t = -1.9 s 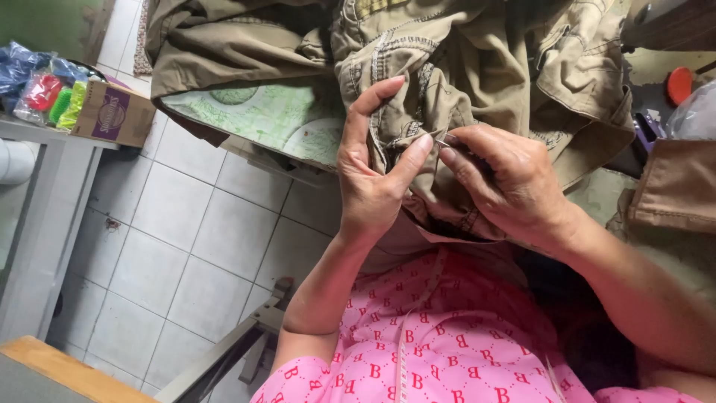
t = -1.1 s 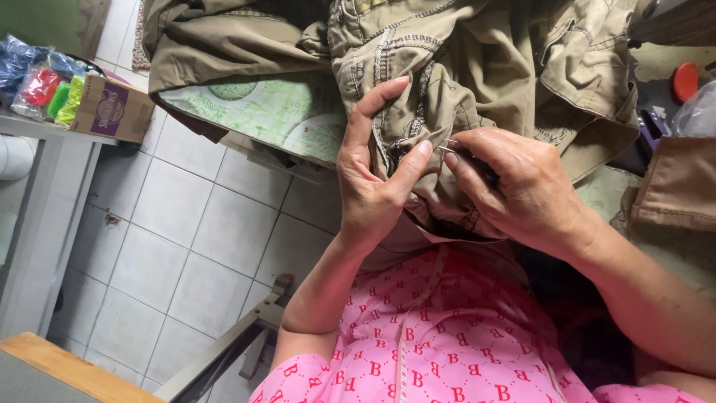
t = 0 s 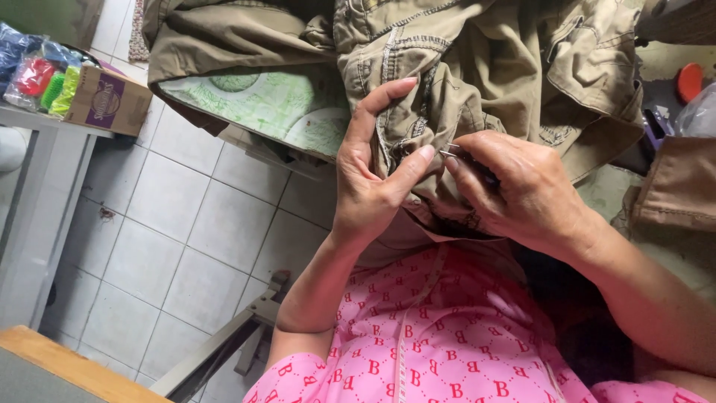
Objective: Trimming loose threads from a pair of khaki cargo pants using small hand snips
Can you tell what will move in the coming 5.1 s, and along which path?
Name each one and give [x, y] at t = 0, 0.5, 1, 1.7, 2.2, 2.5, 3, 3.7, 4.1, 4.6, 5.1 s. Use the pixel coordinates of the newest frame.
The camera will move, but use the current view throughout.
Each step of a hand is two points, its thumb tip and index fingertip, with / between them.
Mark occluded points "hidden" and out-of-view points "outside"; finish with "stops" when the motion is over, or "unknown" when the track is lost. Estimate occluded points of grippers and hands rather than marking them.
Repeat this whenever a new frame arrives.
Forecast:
small thread snips: [468, 160] [469, 158] [469, 157] [470, 157] [475, 159] [461, 160] [474, 138] [478, 161] [471, 159] stops
left hand: [430, 147]/[411, 87] [433, 145]/[411, 88] [434, 143]/[412, 85] [436, 144]/[415, 84] [435, 142]/[416, 82] [435, 150]/[417, 90] [444, 154]/[409, 83] [439, 150]/[406, 87] stops
right hand: [452, 162]/[455, 151] [454, 160]/[456, 146] [454, 161]/[457, 145] [454, 164]/[457, 148] [454, 160]/[455, 157] [449, 163]/[456, 169] [451, 135]/[447, 124] [453, 162]/[455, 151] stops

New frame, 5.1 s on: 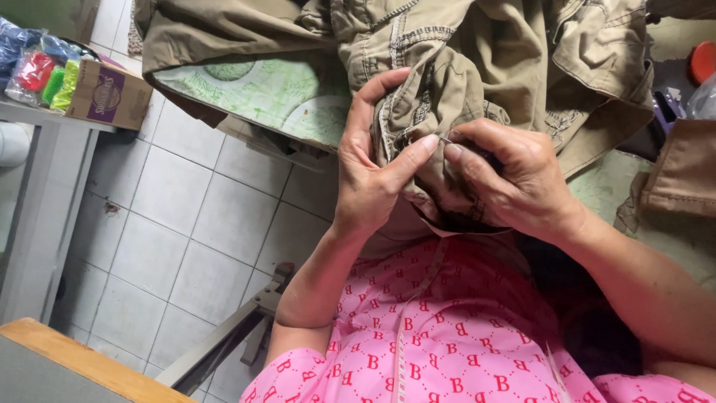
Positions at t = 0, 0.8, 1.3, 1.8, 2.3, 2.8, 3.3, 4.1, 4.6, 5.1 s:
khaki cargo pants: [436, 72] [434, 75] [436, 75] [438, 78] [439, 80] [439, 78] [439, 78] [438, 81] [440, 82] [446, 83]
small thread snips: [470, 149] [468, 155] [459, 151] [453, 153] [461, 152] [473, 155] [470, 156] [469, 159] [474, 156] [472, 161]
left hand: [434, 138]/[405, 76] [432, 146]/[407, 83] [432, 149]/[408, 86] [433, 153]/[410, 86] [420, 155]/[398, 82] [434, 146]/[404, 80] [437, 149]/[404, 83] [432, 151]/[407, 89] [426, 160]/[408, 92] [439, 156]/[411, 92]
right hand: [451, 151]/[452, 142] [448, 159]/[452, 150] [449, 162]/[452, 147] [446, 163]/[446, 153] [442, 157]/[461, 161] [453, 157]/[460, 154] [452, 159]/[458, 153] [448, 161]/[453, 161] [456, 158]/[462, 155] [454, 167]/[462, 164]

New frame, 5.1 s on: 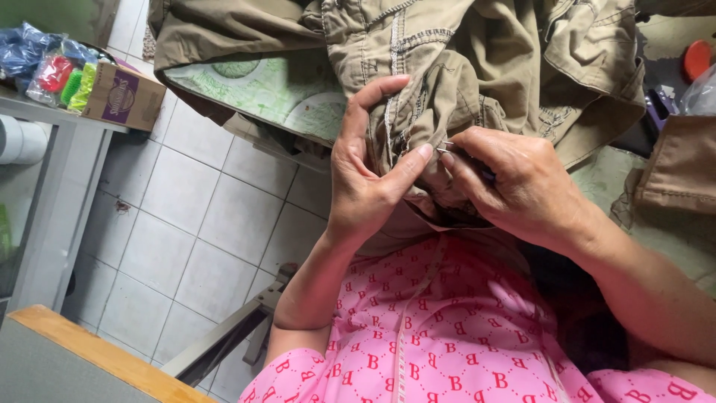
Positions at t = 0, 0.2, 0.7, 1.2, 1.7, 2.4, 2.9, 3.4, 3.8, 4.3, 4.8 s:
small thread snips: [464, 154] [459, 151] [472, 150] [475, 154] [471, 153] [463, 149] [474, 150] [459, 143] [483, 146] [470, 159] [468, 161]
right hand: [447, 160]/[456, 157] [447, 158]/[457, 155] [451, 149]/[460, 156] [454, 157]/[466, 155] [455, 157]/[459, 152] [455, 155]/[461, 147] [454, 152]/[459, 148] [457, 151]/[459, 142] [457, 143]/[468, 146] [454, 162]/[465, 159] [454, 166]/[456, 157]

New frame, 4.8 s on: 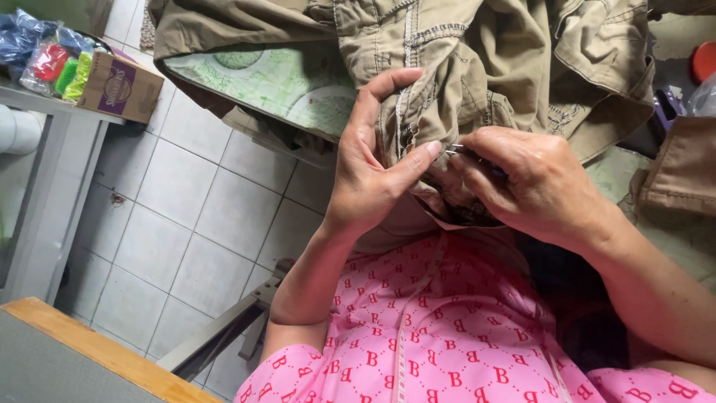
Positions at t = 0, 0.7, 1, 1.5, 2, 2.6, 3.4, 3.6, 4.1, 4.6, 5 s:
khaki cargo pants: [443, 72] [440, 75] [439, 77] [442, 79] [436, 84] [437, 85] [437, 81] [439, 82] stops
small thread snips: [474, 158] [488, 146] [479, 165] [470, 163] [467, 166] [468, 166] [475, 164] [476, 164] [474, 164] [497, 167] [487, 173]
left hand: [441, 144]/[415, 75] [438, 145]/[418, 82] [433, 151]/[414, 83] [429, 165]/[416, 81] [429, 161]/[407, 84] [432, 159]/[406, 83] [441, 154]/[411, 81] [439, 153]/[411, 81] [439, 153]/[410, 82] [451, 162]/[423, 89] [445, 161]/[418, 84]
right hand: [460, 163]/[462, 154] [464, 146]/[475, 167] [454, 173]/[462, 161] [454, 174]/[452, 155] [454, 176]/[452, 158] [456, 176]/[450, 155] [455, 170]/[456, 156] [457, 169]/[454, 156] [457, 170]/[454, 157] [481, 137]/[483, 163] [462, 179]/[468, 163]

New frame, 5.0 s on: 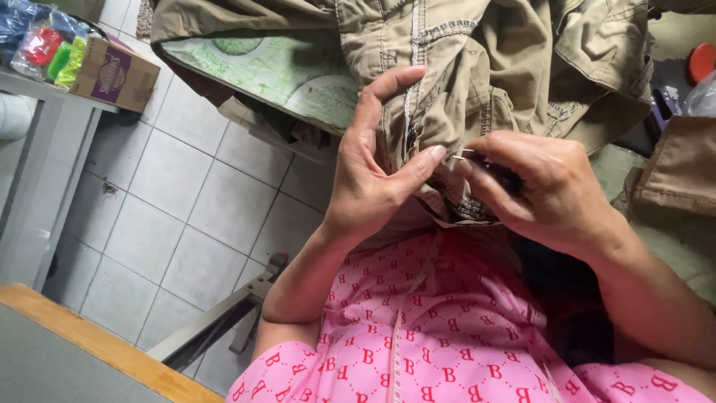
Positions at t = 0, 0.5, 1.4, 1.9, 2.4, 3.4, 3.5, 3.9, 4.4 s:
khaki cargo pants: [445, 69] [453, 73] [450, 71] [434, 31] outside outside outside outside outside
small thread snips: [486, 165] [518, 148] [513, 162] [645, 119] [579, 4] outside outside outside outside
left hand: [445, 150]/[420, 72] [452, 151]/[425, 73] [445, 140]/[419, 66] [417, 141]/[385, 90] outside outside unknown
right hand: [461, 171]/[467, 154] [481, 138]/[487, 139] [455, 191]/[486, 149] [595, 115]/[611, 68] [566, 10]/outside outside outside outside outside

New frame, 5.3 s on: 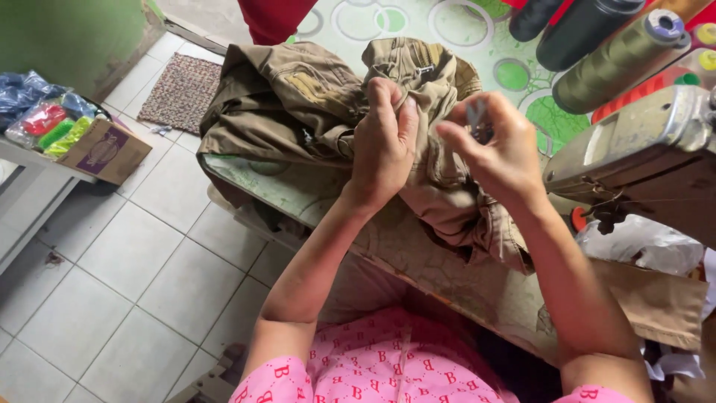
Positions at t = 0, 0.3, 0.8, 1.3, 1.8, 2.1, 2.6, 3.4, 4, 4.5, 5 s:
khaki cargo pants: [358, 123] [365, 113] [378, 107] [393, 108] [391, 104] [395, 103] [396, 106] [396, 106] [420, 118] [377, 115] [429, 140]
small thread snips: [479, 121] [485, 117] [483, 129] [485, 146] [459, 156] [460, 154] [456, 156] [452, 157] [481, 158] [512, 159] [542, 193]
left hand: [409, 101]/[399, 101] [448, 122]/[422, 104] [428, 124]/[444, 124] [440, 151]/[452, 143] [434, 142]/[444, 134] [435, 144]/[444, 137] [432, 146]/[440, 139] [429, 147]/[436, 141] [408, 151]/[416, 132] [430, 151]/[446, 139] [412, 159]/[433, 145]
right hand: [446, 122]/[456, 117] [454, 125]/[462, 117] [456, 146]/[463, 126] [459, 152]/[470, 130] [456, 161]/[454, 156] [460, 159]/[455, 159] [457, 161]/[455, 161] [454, 164]/[454, 165] [541, 193]/[543, 218] [494, 154]/[502, 158] [518, 203]/[530, 205]

